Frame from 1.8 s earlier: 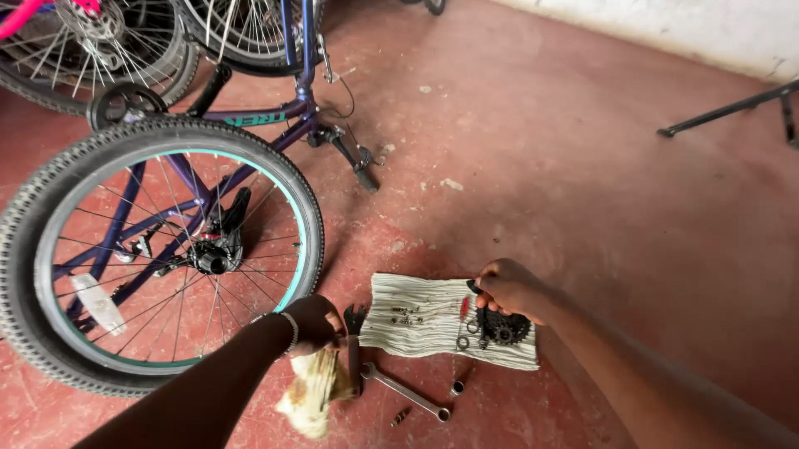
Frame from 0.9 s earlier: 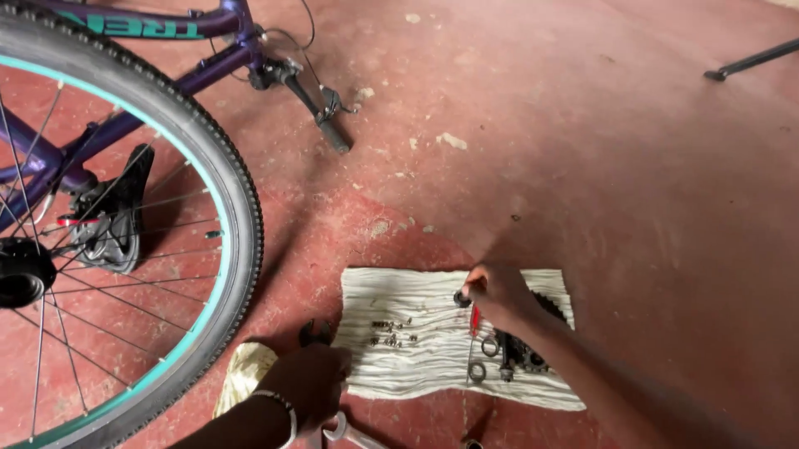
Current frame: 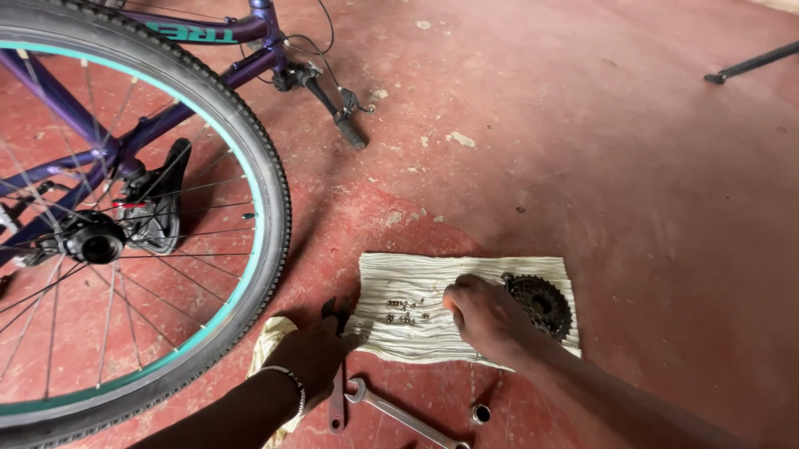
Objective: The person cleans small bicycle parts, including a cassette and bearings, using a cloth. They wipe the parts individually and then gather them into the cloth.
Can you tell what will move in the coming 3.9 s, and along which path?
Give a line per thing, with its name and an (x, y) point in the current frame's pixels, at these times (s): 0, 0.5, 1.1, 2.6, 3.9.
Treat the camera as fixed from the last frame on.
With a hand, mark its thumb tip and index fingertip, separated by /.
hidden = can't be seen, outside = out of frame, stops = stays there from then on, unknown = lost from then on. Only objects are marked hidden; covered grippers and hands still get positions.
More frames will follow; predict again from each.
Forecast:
stained yellowish rag: (271, 349) (286, 354) (352, 356) (332, 371) (343, 338)
left hand: (315, 361)/(356, 317) (345, 375)/(369, 359) (379, 299)/(378, 261) (308, 302)/(298, 322) (374, 395)/(409, 342)
right hand: (466, 307)/(459, 316) (462, 322)/(455, 330) (390, 305)/(380, 308) (408, 381)/(418, 381) (447, 316)/(432, 313)

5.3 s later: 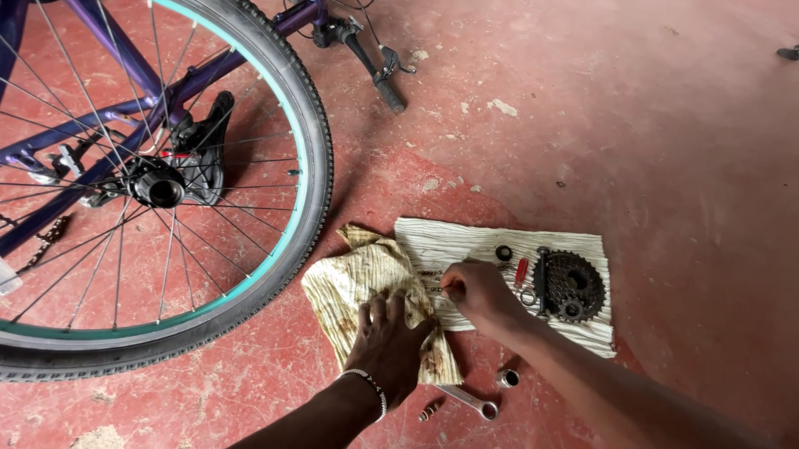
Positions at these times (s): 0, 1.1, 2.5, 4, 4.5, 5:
left hand: (422, 342)/(435, 319) (402, 360)/(435, 318) (396, 364)/(434, 320) (444, 386)/(445, 336) (447, 401)/(447, 330) (446, 403)/(445, 330)
right hand: (450, 296)/(443, 291) (443, 275)/(443, 286) (455, 282)/(449, 287) (488, 264)/(449, 270) (459, 283)/(449, 273) (453, 277)/(452, 278)

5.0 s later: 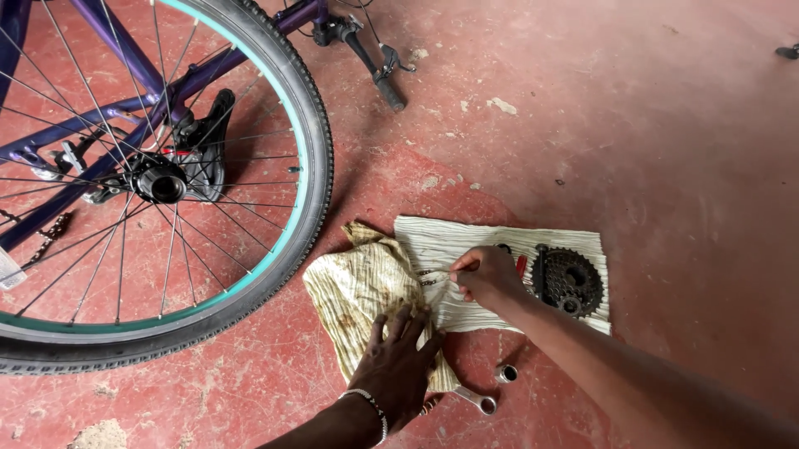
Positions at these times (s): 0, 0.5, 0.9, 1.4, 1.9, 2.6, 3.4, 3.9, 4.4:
bunch of small ball bearings: (431, 277) (431, 277) (431, 277) (431, 277) (431, 277) (434, 280) (428, 284) (435, 281) (412, 299)
left hand: (444, 399)/(443, 327) (440, 399)/(441, 330) (436, 356)/(434, 333) (430, 387)/(441, 336) (427, 385)/(440, 335) (430, 366)/(436, 339) (429, 372)/(438, 340) (436, 382)/(440, 333) (437, 386)/(444, 337)
right hand: (451, 275)/(450, 275) (410, 297)/(397, 295) (463, 274)/(454, 272) (457, 271)/(449, 252) (465, 252)/(454, 258) (448, 275)/(443, 274) (441, 270)/(437, 266) (447, 275)/(442, 281) (414, 284)/(404, 287)

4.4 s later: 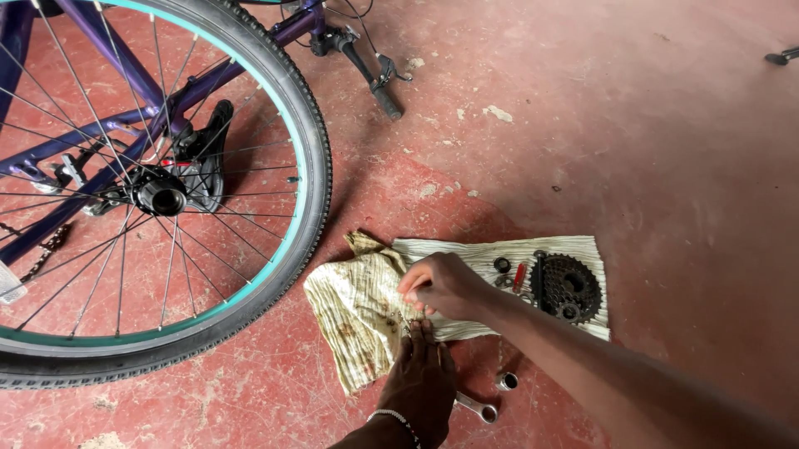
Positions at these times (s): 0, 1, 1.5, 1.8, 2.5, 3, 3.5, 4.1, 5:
bunch of small ball bearings: (412, 307) (426, 296) (422, 300) (415, 305) (394, 317) (385, 331) stops
left hand: (438, 394)/(445, 344) (440, 371)/(446, 358) (439, 378)/(458, 347) (441, 380)/(446, 346) (444, 380)/(442, 368) (442, 392)/(433, 370) (442, 390)/(432, 354) (439, 392)/(433, 352) (438, 390)/(434, 341)
right hand: (414, 292)/(404, 295) (460, 280)/(444, 277) (445, 288)/(430, 288) (413, 280)/(421, 268) (404, 306)/(381, 305) (441, 301)/(434, 304) (424, 296)/(404, 277) (435, 304)/(430, 303) (445, 302)/(454, 309)

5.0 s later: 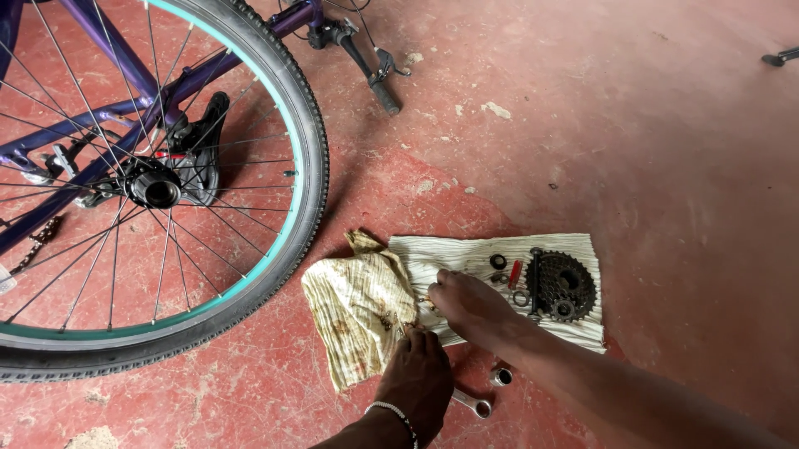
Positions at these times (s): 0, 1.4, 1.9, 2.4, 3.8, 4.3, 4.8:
left hand: (433, 385)/(431, 336) (443, 381)/(442, 322) (451, 379)/(429, 322) (448, 380)/(430, 321) (430, 379)/(429, 349) (432, 381)/(430, 356) (432, 388)/(424, 342)
right hand: (443, 297)/(451, 305) (451, 273)/(441, 279) (452, 286)/(441, 280) (450, 267)/(452, 279) (452, 308)/(444, 306) (441, 309)/(437, 328) (458, 304)/(455, 310)

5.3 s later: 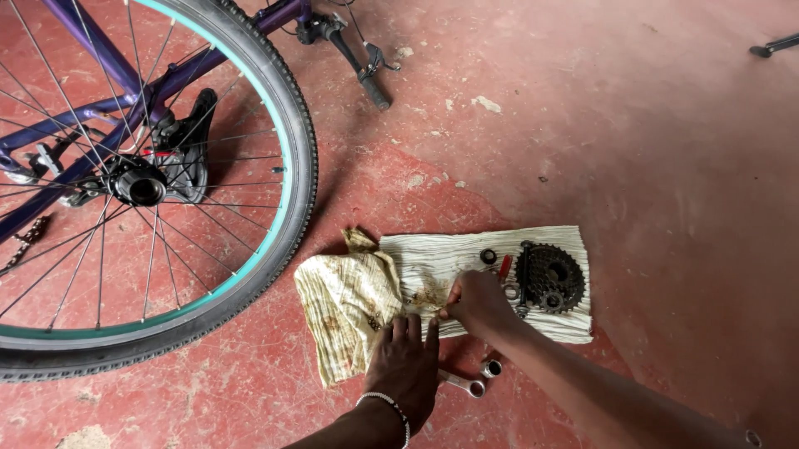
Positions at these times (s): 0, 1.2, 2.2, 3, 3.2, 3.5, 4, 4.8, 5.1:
left hand: (439, 368)/(433, 319) (436, 371)/(432, 325) (430, 371)/(429, 333) (423, 374)/(432, 327) (426, 374)/(429, 332) (424, 376)/(428, 335) (427, 373)/(430, 325) (428, 383)/(423, 330) (425, 381)/(421, 329)
right hand: (438, 313)/(447, 311) (439, 291)/(437, 292) (445, 299)/(446, 296) (452, 322)/(454, 332) (441, 328)/(451, 332) (439, 318)/(449, 328) (426, 300)/(410, 295) (425, 293)/(421, 291) (402, 297)/(391, 295)

